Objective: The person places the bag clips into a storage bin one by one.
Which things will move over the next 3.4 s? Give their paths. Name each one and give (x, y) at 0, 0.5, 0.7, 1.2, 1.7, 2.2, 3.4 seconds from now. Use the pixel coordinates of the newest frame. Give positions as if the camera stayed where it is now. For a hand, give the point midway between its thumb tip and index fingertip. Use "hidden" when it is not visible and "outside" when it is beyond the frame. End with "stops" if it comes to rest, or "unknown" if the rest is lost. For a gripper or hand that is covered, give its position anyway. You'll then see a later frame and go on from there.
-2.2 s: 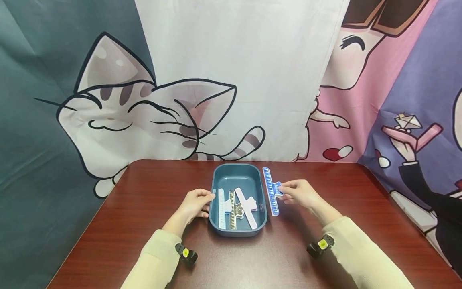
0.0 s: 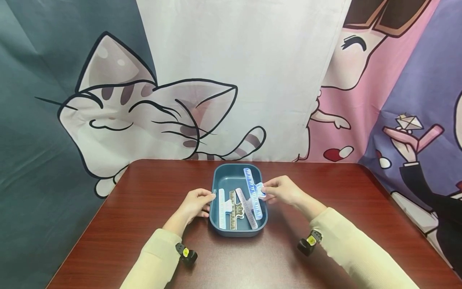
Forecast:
blue plastic bag clip: (255, 193) (250, 194) (248, 195) (243, 197) (241, 200) (239, 204) (237, 209)
right hand: (261, 192) (257, 192) (255, 192) (250, 194) (246, 196) (243, 199) (242, 203)

